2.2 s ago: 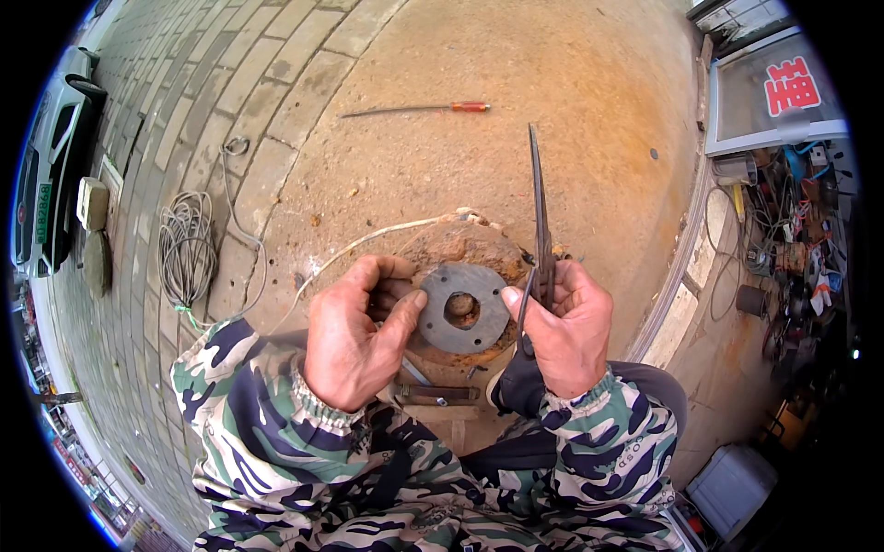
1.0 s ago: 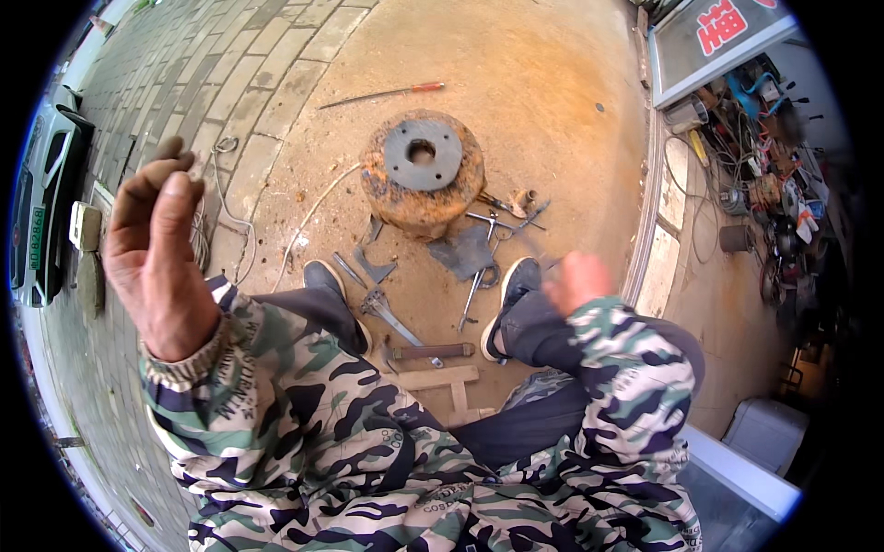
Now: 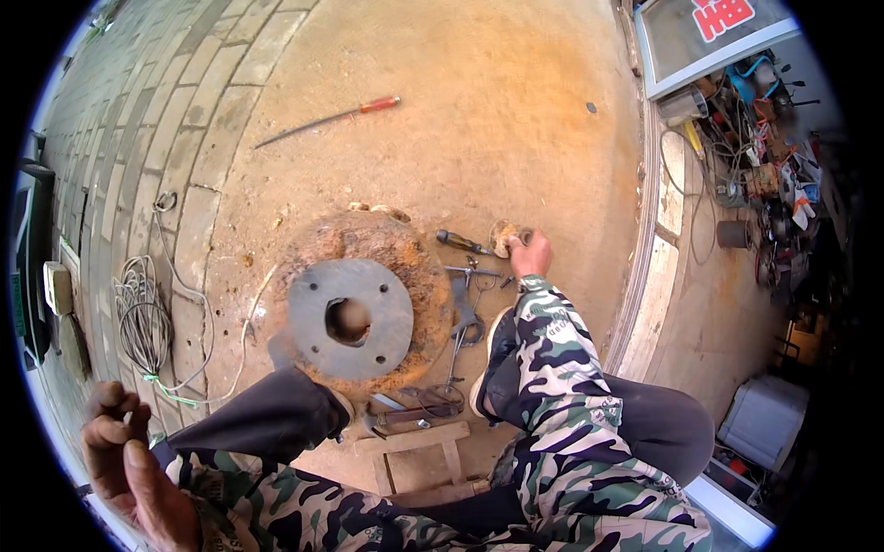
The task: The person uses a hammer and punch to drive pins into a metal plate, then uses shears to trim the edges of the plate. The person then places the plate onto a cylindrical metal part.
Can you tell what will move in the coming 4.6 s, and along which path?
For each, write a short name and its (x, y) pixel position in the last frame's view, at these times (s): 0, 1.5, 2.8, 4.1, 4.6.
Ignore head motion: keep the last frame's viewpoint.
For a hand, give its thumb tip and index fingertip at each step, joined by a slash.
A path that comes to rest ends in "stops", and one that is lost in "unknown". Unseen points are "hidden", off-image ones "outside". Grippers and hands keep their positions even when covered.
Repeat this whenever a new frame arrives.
rusty flange with pipe stub: (508, 239) outside (334, 328) (352, 320) (338, 322)
left hand: (121, 439)/(119, 419) (442, 510)/(432, 456) (326, 374)/(299, 268) (330, 372)/(311, 270) (307, 364)/(279, 260)
right hand: (510, 237)/(522, 234) outside/(542, 497) (363, 359)/(418, 329) (345, 351)/(395, 328) (315, 380)/(396, 308)

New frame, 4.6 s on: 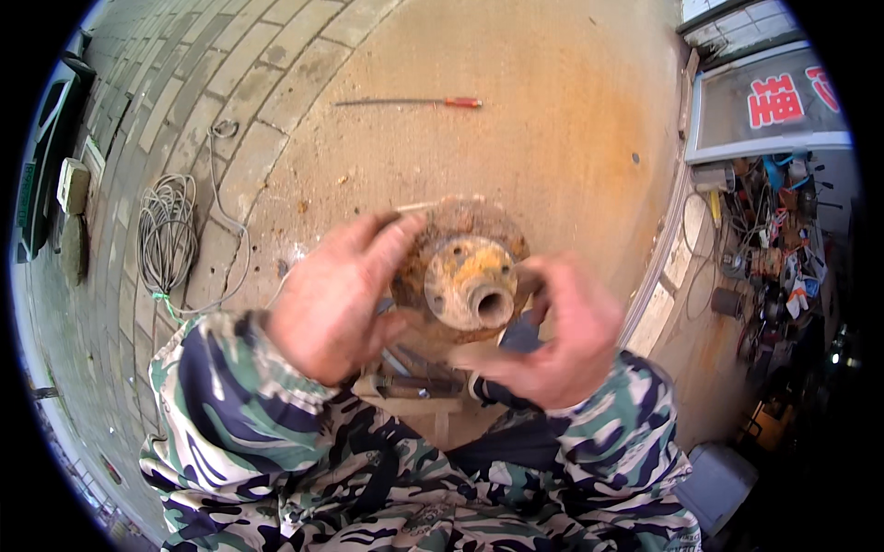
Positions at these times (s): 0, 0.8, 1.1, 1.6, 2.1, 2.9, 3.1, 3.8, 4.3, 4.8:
small metal pin: hidden hidden hidden hidden hidden (593, 196) (564, 280) (533, 269) (525, 270) (525, 276)
left hand: (405, 313)/(419, 224) (166, 246)/(120, 174) (176, 261)/(133, 202) (179, 280)/(161, 220) (265, 277)/(250, 222) (451, 346)/(450, 221) (469, 336)/(468, 216) (469, 327)/(478, 220) (463, 328)/(470, 222) (467, 328)/(473, 226)
right hand: (459, 323)/(531, 285) (469, 343)/(470, 339) (465, 344)/(467, 340) (509, 263)/(514, 263) (508, 264)/(512, 261) (602, 210)/(599, 191) (573, 290)/(574, 270) (547, 279)/(548, 262) (539, 278)/(540, 262) (534, 292)/(535, 279)

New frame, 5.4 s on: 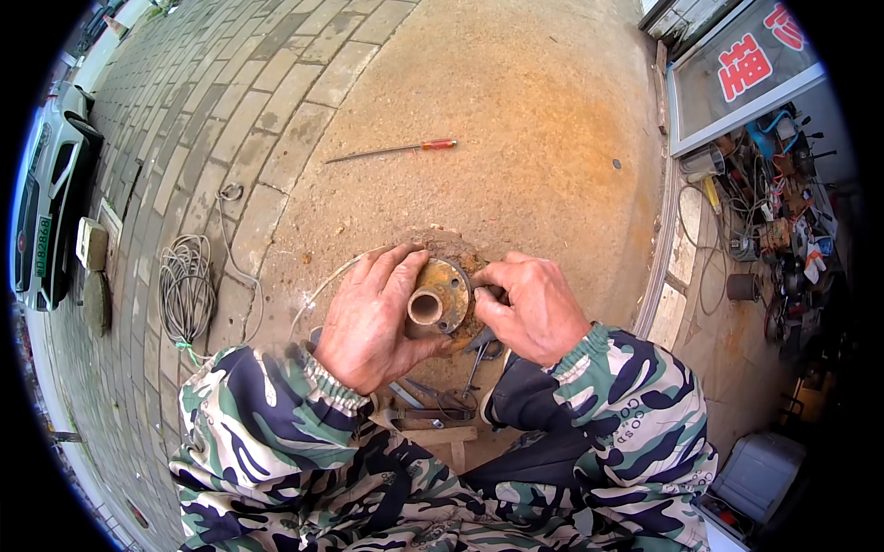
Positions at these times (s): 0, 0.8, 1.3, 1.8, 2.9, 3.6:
rusty flange with pipe stub: (434, 298) (436, 296) (435, 297) (440, 299) (439, 299) (445, 283)
small metal pin: (478, 287) (472, 283) (471, 282) (485, 267) hidden hidden
right hand: (485, 299)/(486, 284) (479, 294)/(479, 291) (478, 294)/(476, 290) (487, 280)/(486, 276) (465, 297)/(462, 286) (473, 277)/(468, 270)

